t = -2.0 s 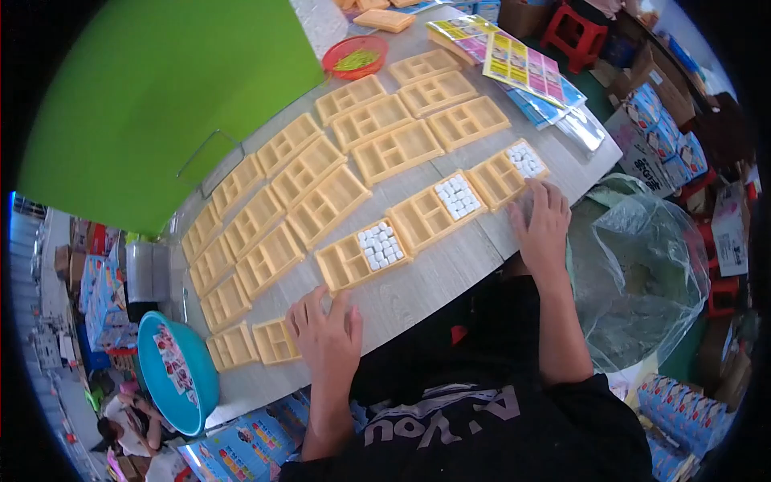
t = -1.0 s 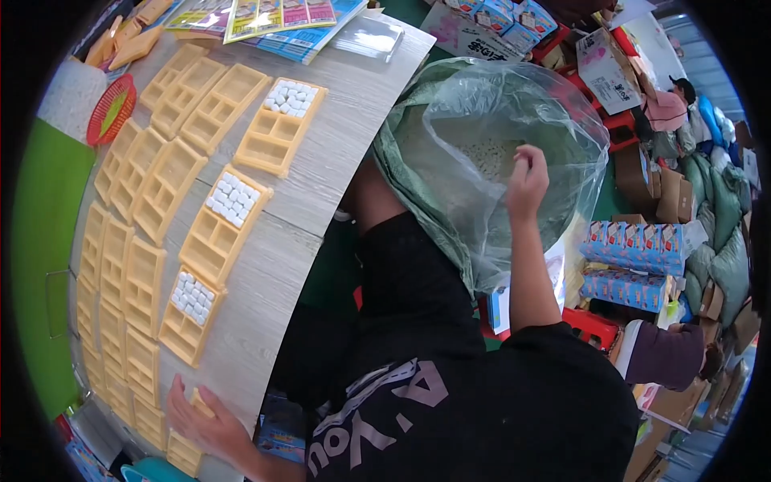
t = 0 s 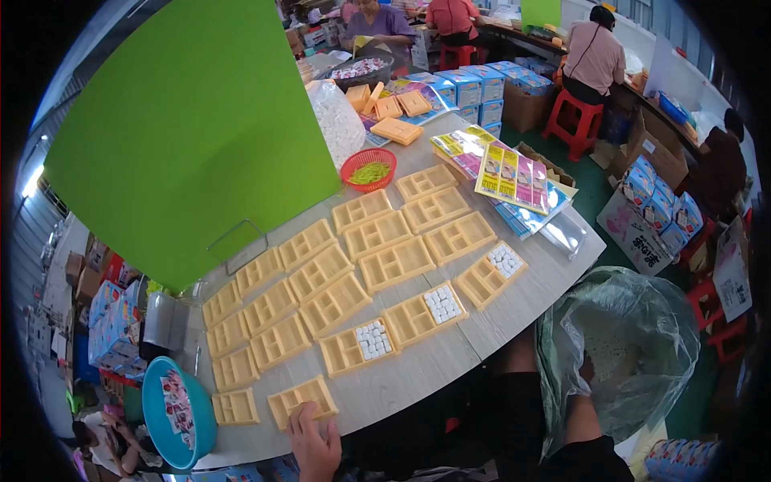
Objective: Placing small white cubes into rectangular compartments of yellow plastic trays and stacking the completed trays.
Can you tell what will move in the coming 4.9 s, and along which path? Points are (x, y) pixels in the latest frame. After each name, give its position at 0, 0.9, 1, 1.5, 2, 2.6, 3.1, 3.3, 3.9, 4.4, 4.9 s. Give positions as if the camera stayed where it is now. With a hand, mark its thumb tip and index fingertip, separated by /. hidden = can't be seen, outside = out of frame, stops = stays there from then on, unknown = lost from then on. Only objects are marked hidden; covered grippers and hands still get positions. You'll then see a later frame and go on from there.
handful of small white cubes: hidden hidden hidden hidden (577, 356) (541, 360) (478, 361) (434, 360) (302, 379) (307, 382) (308, 388)
left hand: (333, 425)/(314, 406) (313, 436)/(288, 419) (320, 430)/(294, 413) (314, 419)/(288, 400) (299, 410)/(287, 396) (303, 408)/(291, 394) (301, 415)/(274, 395) (317, 409)/(289, 383) (321, 419)/(290, 390) stops
right hand: (571, 364)/(578, 362) (581, 344)/(585, 348) (581, 342)/(585, 348) (580, 345)/(584, 348) (584, 343)/(579, 345) (575, 353)/(570, 349) (625, 303)/(619, 297) (442, 325)/(431, 325) (286, 353)/(290, 364) (290, 351)/(294, 365) (294, 352)/(294, 367)

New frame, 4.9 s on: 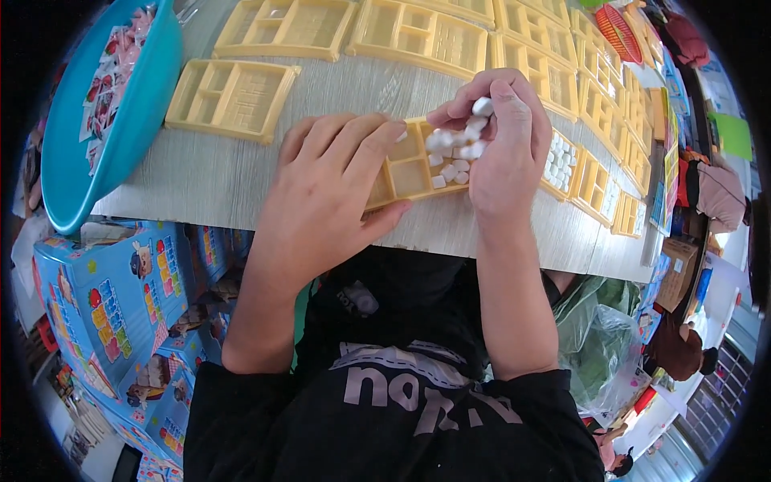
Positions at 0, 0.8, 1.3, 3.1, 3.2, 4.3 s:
left hand: (393, 196)/(396, 127) (390, 200)/(407, 146) (407, 194)/(433, 152) (419, 203)/(432, 155) (420, 202)/(432, 154) (384, 160)/(388, 142)
right hand: (502, 82)/(466, 98) (474, 169)/(479, 158) (474, 165)/(477, 152) (486, 187)/(490, 162) (486, 185)/(490, 160) (510, 174)/(512, 162)

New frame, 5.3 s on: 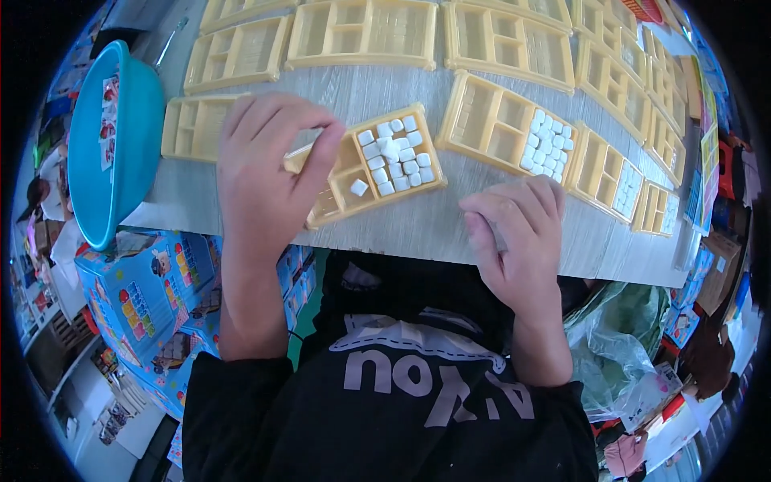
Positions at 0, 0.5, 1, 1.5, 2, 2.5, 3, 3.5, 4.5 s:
yellow plastic compartment tray: (365, 166) (368, 162) (369, 158) (358, 159) (368, 153) (368, 153) (368, 153) (368, 153) (363, 106)
green sack with clear plastic liner: (614, 349) (614, 349) (614, 349) (614, 349) (614, 349) (614, 349) (614, 349) (614, 349) (602, 363)
handful of small white cubes: (396, 155) (393, 156) (403, 153) (392, 155) (398, 104) stops
left hand: (342, 135)/(330, 131) (362, 204)/(343, 192) (362, 193)/(346, 181) (353, 189)/(339, 187) (443, 246)/(433, 241) (573, 386)/(604, 378) (454, 298)/(449, 275) (371, 269)/(363, 258) (321, 118)/(308, 98)
right hand: (472, 213)/(469, 205) (416, 158)/(417, 137) (446, 157)/(441, 136) (436, 160)/(435, 148) (515, 228)/(525, 222) (561, 402)/(565, 398) (529, 340)/(533, 344) (513, 344)/(510, 347) (544, 314)/(570, 323)

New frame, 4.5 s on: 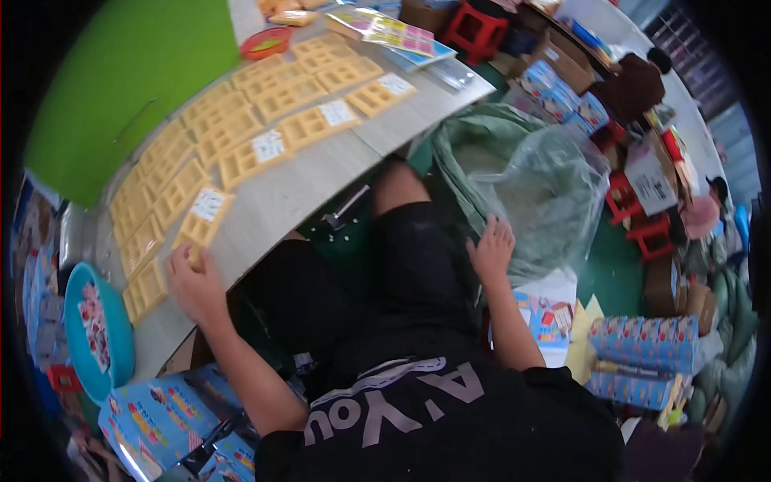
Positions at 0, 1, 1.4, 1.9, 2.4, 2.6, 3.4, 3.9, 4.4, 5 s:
yellow plastic compartment tray: (145, 290) (145, 290) (145, 290) (145, 290) (145, 290) (145, 290) (150, 305) (170, 298) (185, 312) (207, 278)
green sack with clear plastic liner: (524, 187) (498, 169) (508, 159) (492, 197) (506, 183) (508, 183) (514, 183) stops
left hand: (198, 250)/(187, 245) (187, 270)/(166, 263) (176, 286)/(153, 284) (171, 244)/(148, 247) (178, 262)/(156, 256) (180, 271)/(157, 264) (179, 318)/(151, 307) (197, 314)/(167, 306) (215, 335)/(194, 314) (233, 306)/(227, 281)
right hand: (474, 237)/(491, 214) (497, 233)/(500, 221) (495, 240)/(495, 228) (507, 233)/(512, 244) (539, 201)/(537, 207) unknown

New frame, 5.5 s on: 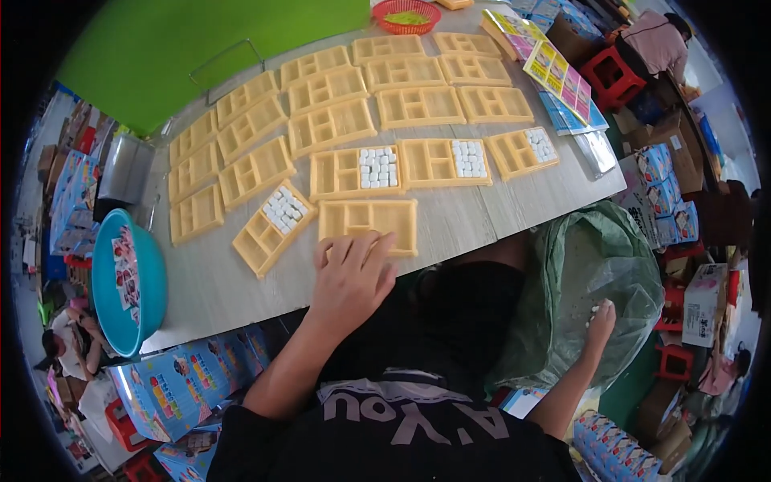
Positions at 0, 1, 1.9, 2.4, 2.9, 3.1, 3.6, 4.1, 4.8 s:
handful of small white cubes: (594, 313) (419, 210) (407, 228) (404, 229) (389, 228) (389, 230) (396, 226) (394, 227) (408, 231)
left hand: (387, 268)/(390, 238) (392, 265)/(385, 236) (395, 270)/(391, 245) (392, 268)/(392, 243) (384, 264)/(377, 232) (384, 266)/(373, 233) (385, 271)/(386, 227) (383, 266)/(379, 220) (401, 272)/(395, 236)
right hand: (604, 298)/(595, 303) (405, 181)/(397, 197) (396, 204)/(396, 199) (430, 187)/(416, 195) (412, 236)/(403, 216) (416, 245)/(407, 225) (427, 242)/(416, 226) (420, 236)/(412, 222) (429, 223)/(422, 213)

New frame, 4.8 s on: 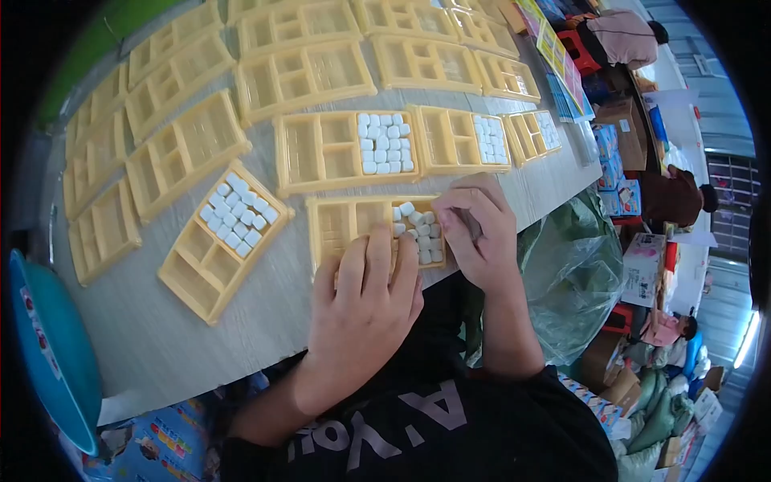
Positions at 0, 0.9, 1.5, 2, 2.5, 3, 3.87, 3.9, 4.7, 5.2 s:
left hand: (406, 282)/(402, 239) (393, 268)/(389, 214) (395, 269)/(383, 210) (405, 261)/(397, 213) (405, 263)/(407, 213) (402, 264)/(396, 215) (388, 259)/(380, 200) (385, 257)/(376, 199) (395, 266)/(387, 208) (397, 268)/(388, 212)
right hand: (441, 218)/(435, 208) (425, 216)/(423, 206) (421, 223)/(416, 206) (417, 198)/(401, 183) (428, 198)/(415, 192) (429, 201)/(419, 196) (545, 291)/(541, 285) (535, 295)/(532, 291) (517, 258)/(520, 250) (529, 264)/(530, 260)

